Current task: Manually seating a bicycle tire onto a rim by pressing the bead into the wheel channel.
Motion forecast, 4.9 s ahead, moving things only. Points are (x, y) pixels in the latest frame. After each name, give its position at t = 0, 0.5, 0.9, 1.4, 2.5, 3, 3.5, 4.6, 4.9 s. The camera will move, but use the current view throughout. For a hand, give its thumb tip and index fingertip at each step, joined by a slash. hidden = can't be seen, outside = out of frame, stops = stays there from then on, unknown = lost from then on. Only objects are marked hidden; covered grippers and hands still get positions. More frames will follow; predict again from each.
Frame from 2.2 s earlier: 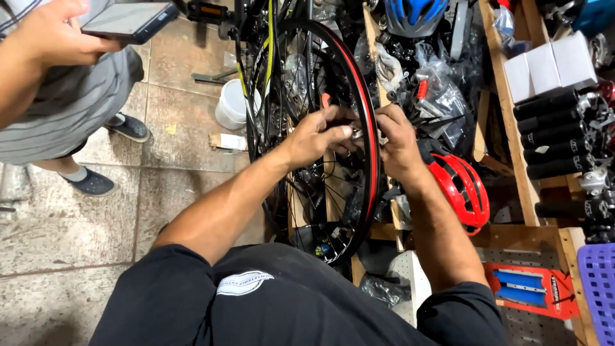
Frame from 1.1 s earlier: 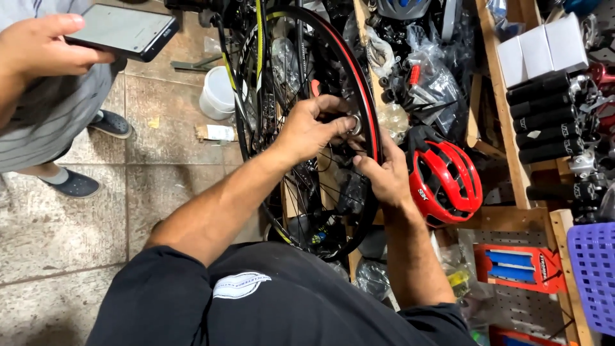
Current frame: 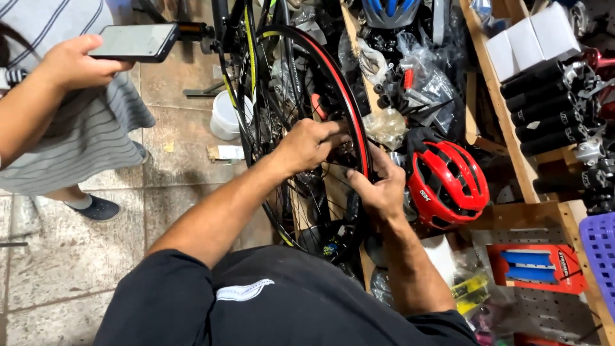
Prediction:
small round silver spoke wrench: (346, 137) (347, 148) (328, 113) (337, 114) (340, 125) (325, 115) (334, 110) (343, 131) (340, 141)
left hand: (340, 142)/(342, 142) (333, 156)/(335, 156) (331, 130)/(324, 109) (334, 124)/(339, 106) (336, 137)/(334, 136) (330, 131)/(321, 121) (338, 126)/(330, 104) (332, 137)/(341, 136) (331, 143)/(334, 146)
right hand: (345, 172)/(357, 141) (348, 184)/(365, 144) (341, 148)/(346, 106) (343, 154)/(339, 122) (343, 165)/(353, 128) (339, 191)/(345, 146) (342, 199)/(349, 156) (349, 180)/(368, 137) (344, 188)/(361, 139)

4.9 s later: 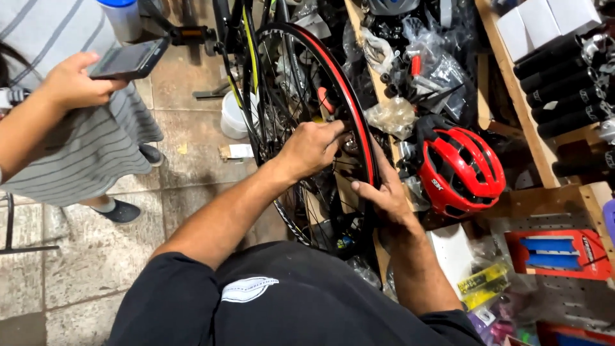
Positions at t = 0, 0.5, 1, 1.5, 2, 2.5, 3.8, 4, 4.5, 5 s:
small round silver spoke wrench: (347, 137) (343, 142) (334, 102) (337, 109) (346, 134) (341, 134) (353, 140) (352, 145) (354, 133) (332, 108)
left hand: (338, 141)/(341, 143) (351, 158)/(341, 148) (343, 114)/(331, 96) (341, 119)/(338, 105) (341, 139)/(339, 125) (332, 144)/(333, 142) (351, 149)/(360, 133) (353, 151)/(354, 133) (344, 139)/(346, 140) (343, 125)/(328, 101)
right hand: (352, 184)/(367, 134) (347, 197)/(362, 146) (354, 199)/(363, 147) (363, 196)/(375, 155) (351, 162)/(359, 111) (349, 163)/(354, 127) (353, 159)/(369, 104) (354, 163)/(361, 121) (354, 157)/(361, 131) (356, 173)/(354, 148)

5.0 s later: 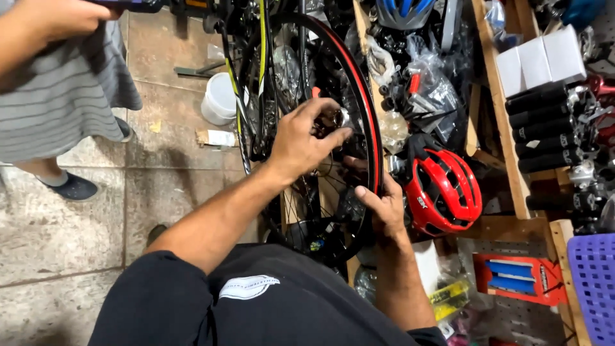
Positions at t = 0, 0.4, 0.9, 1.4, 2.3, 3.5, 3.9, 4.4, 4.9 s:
black bicycle wheel with red rim tape: (321, 139) (318, 138) (319, 142) (319, 155) (319, 141) (322, 140) (322, 145) (317, 144) (319, 139)
small round silver spoke wrench: (341, 117) (346, 115) (348, 122) (351, 143) (345, 143) (355, 140) (349, 144) (342, 157) (345, 110)
left hand: (349, 136)/(338, 109) (349, 128)/(344, 110) (352, 130)/(348, 117) (346, 145)/(350, 128) (344, 159)/(341, 146) (364, 151)/(364, 139) (349, 149)/(348, 147) (348, 173)/(342, 161) (350, 126)/(343, 105)
right hand: (356, 187)/(356, 161) (352, 189)/(354, 165) (348, 192)/(353, 165) (340, 183)/(364, 122) (340, 194)/(352, 150) (355, 184)/(382, 135) (345, 183)/(364, 149) (348, 195)/(367, 152) (349, 201)/(358, 163)

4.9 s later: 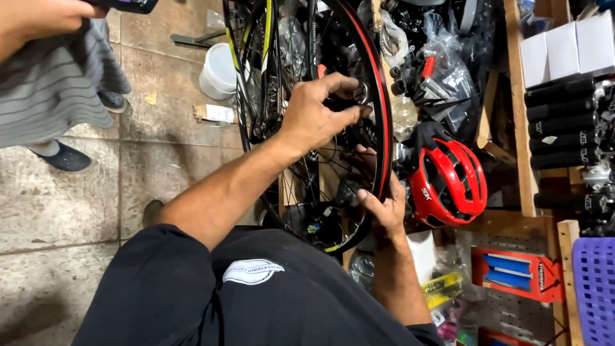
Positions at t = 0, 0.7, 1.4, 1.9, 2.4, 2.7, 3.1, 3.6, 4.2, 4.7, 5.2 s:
black bicycle wheel with red rim tape: (329, 123) (328, 118) (328, 137) (327, 142) (329, 133) (324, 127) (325, 126) (329, 123) (326, 130) (322, 139) (324, 129)
small round silver spoke wrench: (359, 92) (358, 93) (363, 116) (363, 117) (348, 118) (354, 90) (353, 102) (363, 127) (362, 115) (359, 130) (351, 164)
left hand: (364, 111)/(357, 86) (366, 109)/(356, 84) (366, 118)/(371, 107) (361, 119)/(358, 120) (352, 136)/(345, 124) (352, 111)/(352, 87) (352, 107)/(353, 89) (356, 131)/(359, 112) (364, 113)/(362, 105) (355, 140)/(358, 122) (345, 172)/(348, 162)
right hand: (356, 191)/(368, 151) (357, 189)/(369, 148) (353, 169)/(393, 112) (355, 167)/(377, 125) (355, 184)/(366, 133) (353, 191)/(365, 143) (347, 195)/(363, 147) (361, 165)/(390, 111) (370, 140)/(367, 114) (377, 148)/(378, 134) (383, 133)/(375, 100)

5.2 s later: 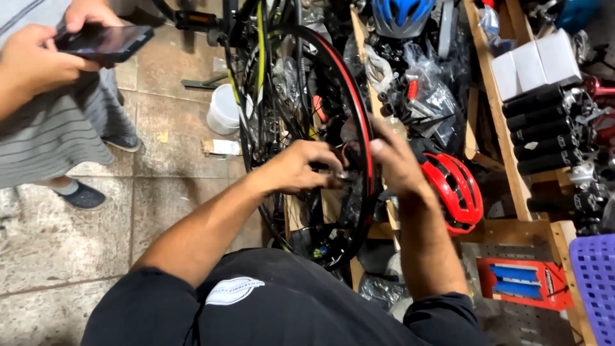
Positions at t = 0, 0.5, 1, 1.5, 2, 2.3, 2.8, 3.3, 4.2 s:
small round silver spoke wrench: (342, 176) (350, 134) (352, 131) (347, 132) (345, 143) (343, 141) (342, 110) (348, 134) (351, 151)
left hand: (338, 183)/(340, 175) (343, 132)/(334, 111) (347, 145)/(350, 123) (340, 137)/(347, 121) (336, 148)/(339, 142) (346, 158)/(341, 145) (345, 126)/(339, 106) (355, 144)/(356, 136) (345, 163)/(343, 155)
right hand: (367, 146)/(359, 118) (347, 164)/(350, 143) (353, 154)/(366, 117) (351, 166)/(364, 116) (353, 171)/(363, 139) (350, 181)/(355, 144) (349, 193)/(359, 155) (350, 174)/(367, 125) (349, 186)/(362, 141)

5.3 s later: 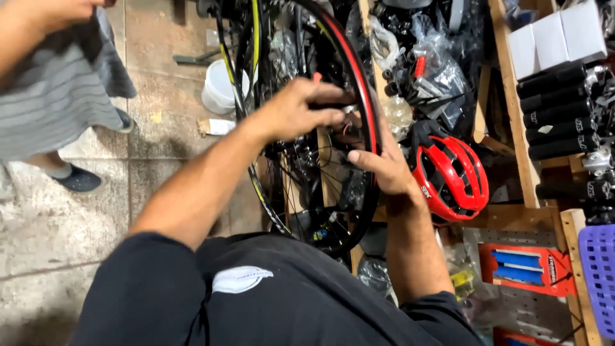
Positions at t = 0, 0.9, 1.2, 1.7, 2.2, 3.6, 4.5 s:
small round silver spoke wrench: (351, 115) (345, 126) (344, 108) (344, 89) (348, 108) (348, 122) (349, 109)
left hand: (339, 118)/(345, 101) (339, 140)/(339, 129) (344, 127)/(333, 105) (343, 105)/(343, 79) (346, 126)/(349, 109) (352, 135)/(348, 119) (346, 107)/(339, 92)
right hand: (338, 154)/(355, 91) (348, 176)/(352, 129) (347, 180)/(350, 141) (350, 191)/(357, 139) (348, 151)/(371, 93) (352, 125)/(366, 121) (346, 144)/(350, 117)

